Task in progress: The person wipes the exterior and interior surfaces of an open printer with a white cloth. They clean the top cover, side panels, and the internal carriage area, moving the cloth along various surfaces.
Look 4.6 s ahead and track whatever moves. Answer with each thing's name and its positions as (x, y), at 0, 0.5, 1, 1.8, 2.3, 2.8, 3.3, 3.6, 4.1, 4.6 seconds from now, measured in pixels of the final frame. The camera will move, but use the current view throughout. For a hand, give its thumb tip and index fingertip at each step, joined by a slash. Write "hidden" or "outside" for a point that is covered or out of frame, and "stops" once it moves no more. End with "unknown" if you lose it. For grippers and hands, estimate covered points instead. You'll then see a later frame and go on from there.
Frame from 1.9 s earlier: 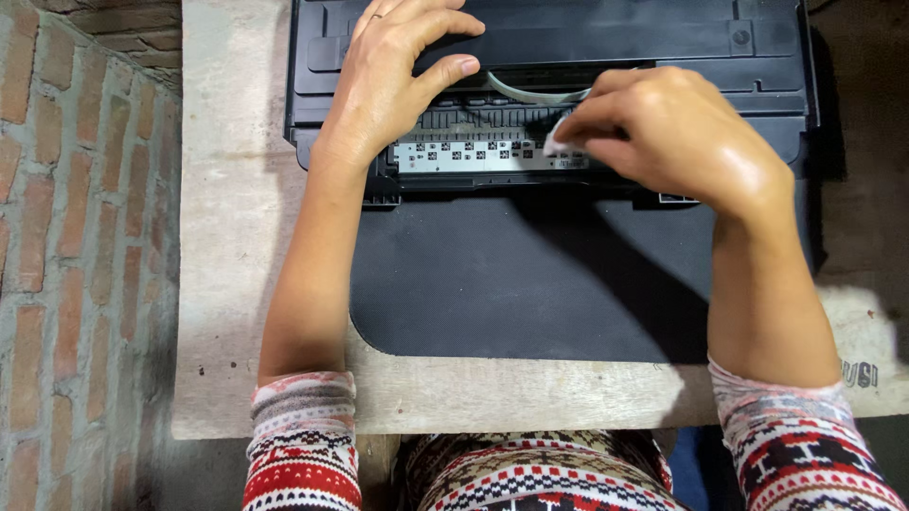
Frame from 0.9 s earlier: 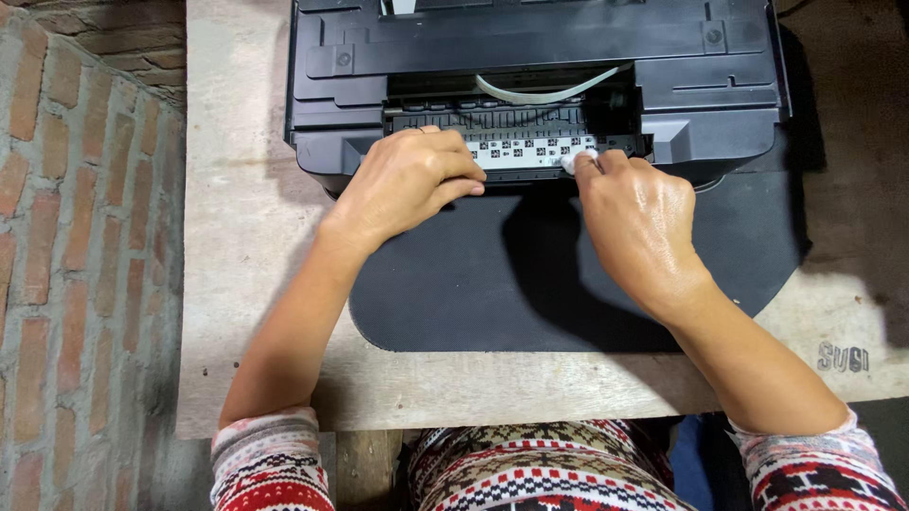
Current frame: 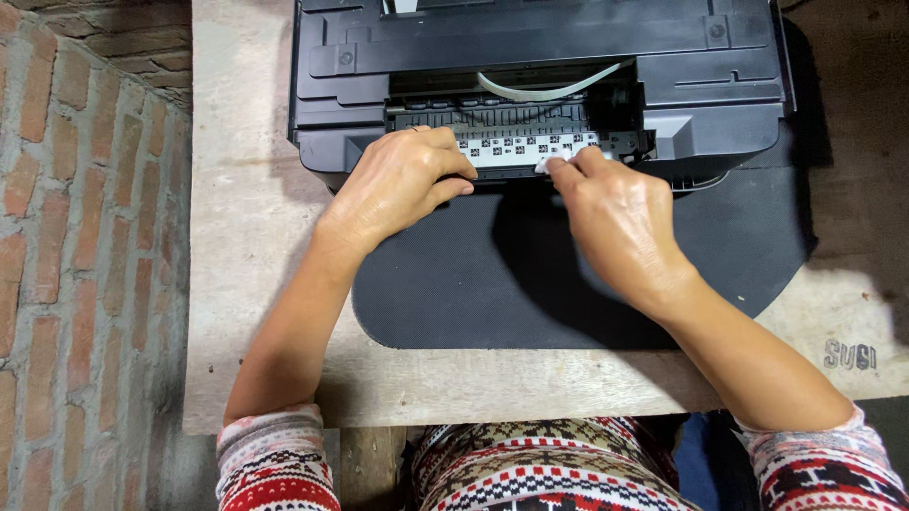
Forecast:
small crumpled white cloth: (551, 163) (556, 162) (517, 156) (532, 164) (491, 171) (488, 160) (431, 183) (379, 171) (377, 175) (344, 181)
left hand: (470, 191)/(466, 175) (446, 187)/(446, 177) (443, 189)/(434, 181) (433, 173)/(434, 167) (425, 96)/(428, 89) (376, 56)/(389, 53) (386, 77)/(388, 67) stops
right hand: (575, 188)/(554, 165) (565, 178)/(561, 164) (530, 187)/(511, 163) (540, 181)/(534, 163) (507, 193)/(492, 173) (499, 180)/(491, 163) (460, 203)/(432, 182) (411, 212)/(381, 175) (397, 216)/(371, 179) (374, 215)/(344, 192)

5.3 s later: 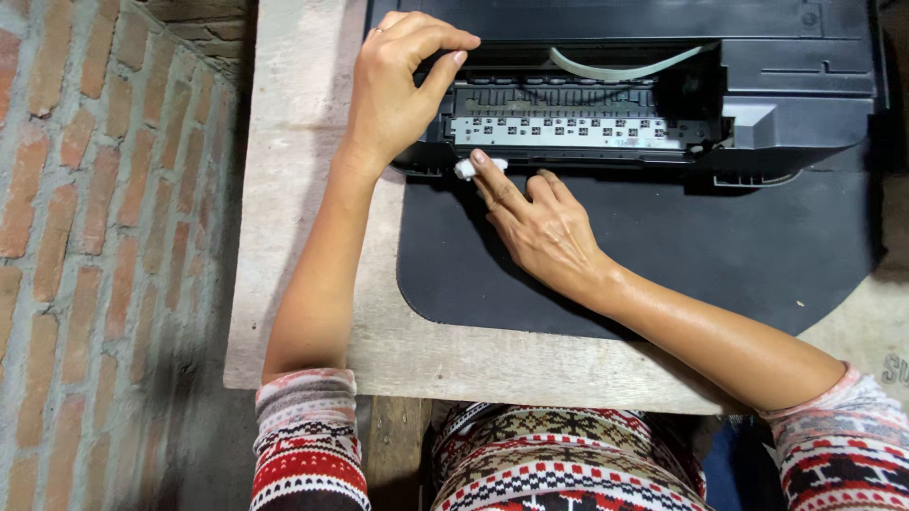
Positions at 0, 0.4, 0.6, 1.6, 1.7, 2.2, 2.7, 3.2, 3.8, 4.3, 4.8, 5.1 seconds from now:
small crumpled white cloth: (476, 168) (507, 172) (526, 174) (600, 168) (598, 169) (607, 167) (632, 172) (627, 169) (624, 171) (653, 170) (672, 171) (673, 169)
left hand: (458, 54)/(469, 44) (466, 57)/(476, 49) (467, 64)/(487, 54) (553, 169)/(548, 155) (554, 170)/(547, 155) (556, 169)/(547, 155) (578, 171)/(562, 162) (566, 150)/(571, 146) (586, 165)/(595, 153) (594, 164)/(598, 153) (590, 162)/(575, 154) (578, 152)/(576, 143)
right hand: (494, 212)/(481, 171) (524, 207)/(512, 176) (541, 191)/(537, 175) (615, 180)/(612, 164) (611, 179)/(608, 164) (622, 175)/(622, 158) (649, 182)/(643, 166) (640, 176)/(638, 170) (643, 179)/(639, 160) (665, 176)/(663, 159) (691, 172)/(692, 157) (692, 171)/(694, 156)

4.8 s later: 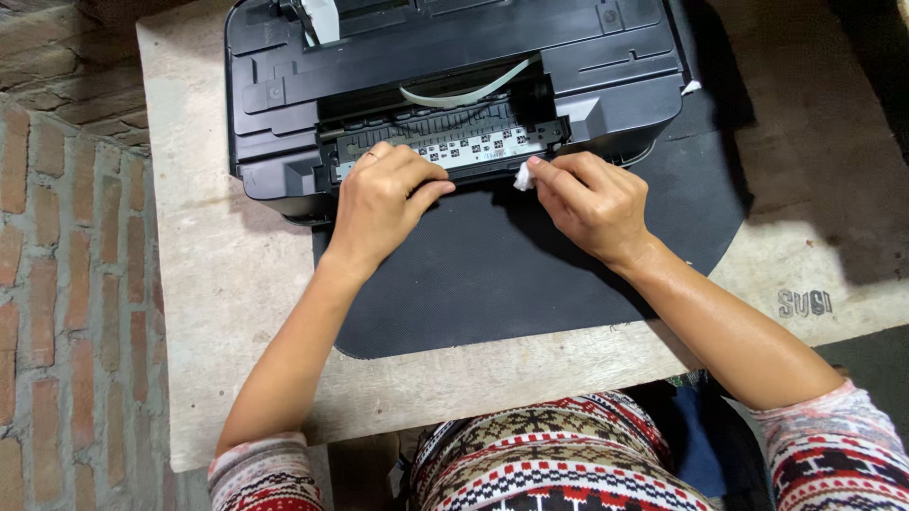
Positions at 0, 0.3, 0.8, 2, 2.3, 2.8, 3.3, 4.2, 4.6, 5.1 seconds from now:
small crumpled white cloth: (524, 176) (525, 174) (533, 163) (573, 145) (585, 143) (609, 131) (627, 131) (644, 146) (641, 147) (598, 169)
left hand: (450, 184)/(435, 180) (438, 177)/(435, 170) (446, 165)/(446, 150) (542, 169)/(549, 156) (547, 170)/(550, 154) (560, 162)/(558, 149) (564, 168)/(551, 146) (574, 164)/(549, 153) (571, 161)/(550, 152) (570, 150)/(553, 153)
right hand: (543, 173)/(534, 161) (544, 171)/(535, 160) (549, 161)/(543, 152) (587, 148)/(587, 139) (598, 145)/(603, 137) (622, 131)/(631, 125) (638, 125)/(650, 127) (662, 138)/(662, 135) (657, 142)/(661, 147) (614, 161)/(620, 169)

